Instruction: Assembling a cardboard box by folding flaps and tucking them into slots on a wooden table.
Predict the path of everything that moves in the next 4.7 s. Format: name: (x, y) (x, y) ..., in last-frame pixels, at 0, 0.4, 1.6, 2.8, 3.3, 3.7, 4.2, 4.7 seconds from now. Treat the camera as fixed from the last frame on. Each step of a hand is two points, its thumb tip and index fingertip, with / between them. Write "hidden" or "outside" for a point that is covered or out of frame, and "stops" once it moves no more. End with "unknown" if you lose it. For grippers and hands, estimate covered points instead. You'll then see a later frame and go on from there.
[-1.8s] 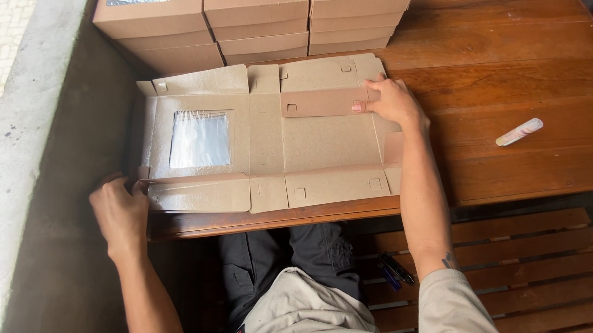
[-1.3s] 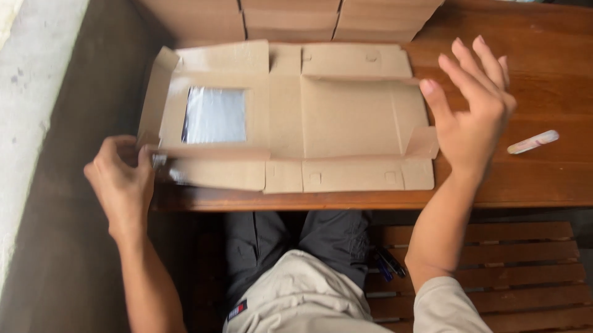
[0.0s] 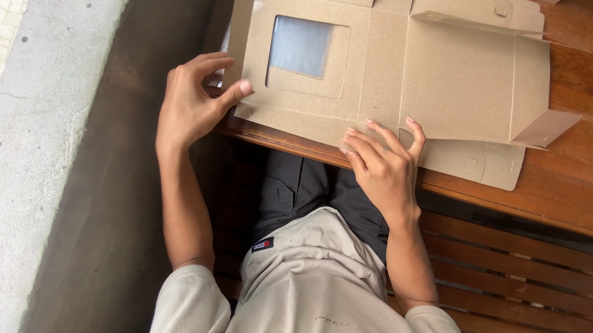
left hand: (254, 83)/(233, 62) (234, 91)/(213, 40) (240, 84)/(237, 47) (269, 104)/(268, 90) (267, 107)/(257, 64) (272, 114)/(261, 48) (268, 113)/(257, 15) (269, 105)/(259, 23)
right hand: (351, 143)/(347, 142) (333, 150)/(345, 141) (225, 5)/(244, 9) unknown

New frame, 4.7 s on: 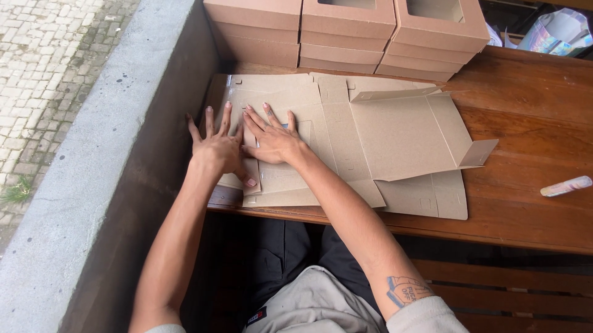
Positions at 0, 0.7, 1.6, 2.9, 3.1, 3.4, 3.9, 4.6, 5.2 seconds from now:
left hand: (256, 184)/(242, 126) (257, 189)/(245, 164) (245, 199)/(246, 192) (251, 153)/(248, 136) (253, 167)/(251, 148) (256, 191)/(254, 175) (247, 209)/(243, 201) (247, 185)/(238, 181) (237, 203)/(235, 201)
right hand: (243, 148)/(246, 117) (250, 142)/(246, 117) (251, 143)/(248, 119) (253, 142)/(253, 116) (254, 142)/(253, 116) (255, 142)/(255, 116) (255, 122)/(264, 94) (341, 202)/(329, 196) (333, 177)/(344, 160)

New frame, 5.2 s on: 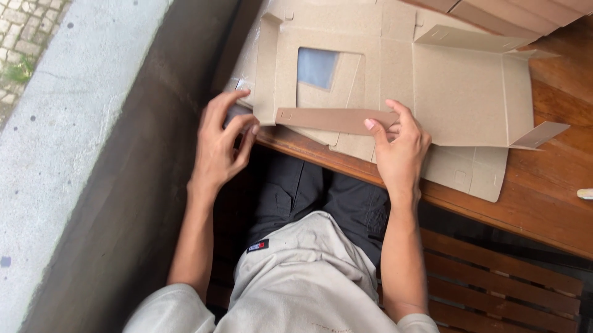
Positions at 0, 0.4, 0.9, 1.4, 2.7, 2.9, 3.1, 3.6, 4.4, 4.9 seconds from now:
brown cardboard box blank with window: (397, 83) (399, 83) (387, 86) (369, 80) (332, 71) (322, 77) (318, 75) (328, 62) (322, 63) (323, 63)
left hand: (259, 125)/(257, 123) (287, 128)/(284, 128) (267, 98)/(263, 95) (342, 174)/(354, 142) (293, 122)/(306, 112) (384, 164)/(402, 142) (369, 144)/(396, 142) (394, 147)/(420, 124) (393, 148)/(392, 158) (395, 148)/(405, 153)
right hand: (369, 121)/(387, 104) (363, 129)/(380, 111) (470, 160)/(500, 149) (500, 165)/(551, 154) (434, 163)/(449, 161) (442, 156)/(452, 141) (443, 155)/(453, 144) (426, 150)/(424, 131) (401, 160)/(398, 169) (403, 155)/(399, 170)

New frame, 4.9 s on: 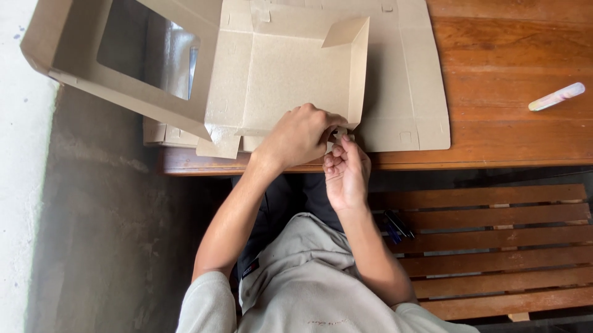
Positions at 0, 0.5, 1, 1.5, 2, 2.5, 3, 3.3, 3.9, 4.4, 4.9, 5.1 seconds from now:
brown cardboard box blank with window: (230, 80) (229, 77) (232, 77) (234, 76) (233, 73) (231, 90) (227, 97) (230, 78) (227, 76) (224, 75) (225, 92) (221, 88)
left hand: (328, 132)/(341, 132) (324, 135)/(339, 132) (325, 135)/(335, 133) (329, 131)/(336, 128) (320, 128)/(340, 125) (314, 130)/(339, 123) (331, 141)/(332, 131) (336, 146)/(347, 117) (339, 142)/(336, 133) (327, 139)/(334, 132) (292, 181)/(300, 186) (211, 168)/(199, 164)
right hand: (342, 135)/(343, 150) (338, 131)/(338, 144) (342, 130)/(340, 146) (343, 121)/(342, 136) (339, 121)/(340, 131) (342, 125)/(338, 133) (339, 130)/(333, 134) (341, 133)/(339, 136) (342, 125)/(337, 133) (339, 127)/(375, 111) (398, 68)/(390, 36) (345, 96)/(348, 64)

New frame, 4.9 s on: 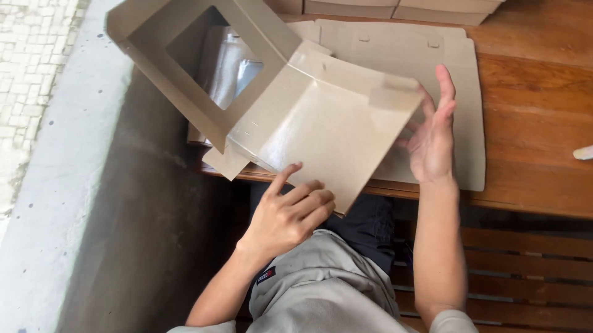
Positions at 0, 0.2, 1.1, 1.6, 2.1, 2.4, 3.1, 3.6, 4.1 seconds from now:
brown cardboard box blank with window: (273, 106) (268, 101) (461, 96) (448, 125) (403, 107) (399, 110) (412, 106) (397, 111) (400, 113)
left hand: (326, 200)/(332, 205) (254, 177)/(242, 171) unknown
right hand: (446, 105)/(439, 72) (387, 123)/(392, 93) (366, 268)/(376, 287) (344, 198)/(350, 183) (355, 178)/(363, 166) (335, 172)/(341, 168) (351, 147)/(359, 148) (331, 155)/(326, 147) (329, 177)/(325, 190)

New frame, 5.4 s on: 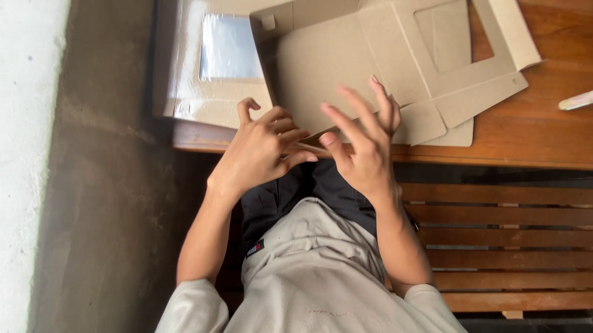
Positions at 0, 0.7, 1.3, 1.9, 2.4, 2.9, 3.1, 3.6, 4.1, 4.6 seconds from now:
brown cardboard box blank with window: (391, 57) (396, 54) (396, 61) (395, 57) (399, 55) (401, 58) (403, 60) (403, 48) (398, 40) (395, 45)
left hand: (315, 158)/(301, 135) (293, 128)/(289, 133) (318, 124)/(304, 133) (291, 132)/(313, 124) (287, 132)/(310, 125) (293, 128)/(315, 125) (294, 131)/(316, 126) (287, 124)/(309, 115) (296, 140)/(311, 122) (304, 124)/(296, 129)
right hand: (324, 137)/(326, 111) (330, 145)/(341, 136) (312, 166)/(308, 173) (307, 136)/(310, 155) (306, 133)/(311, 151) (303, 132)/(309, 145) (303, 132)/(306, 144) (302, 126)/(299, 140) (301, 124)/(297, 138) (337, 135)/(333, 138)

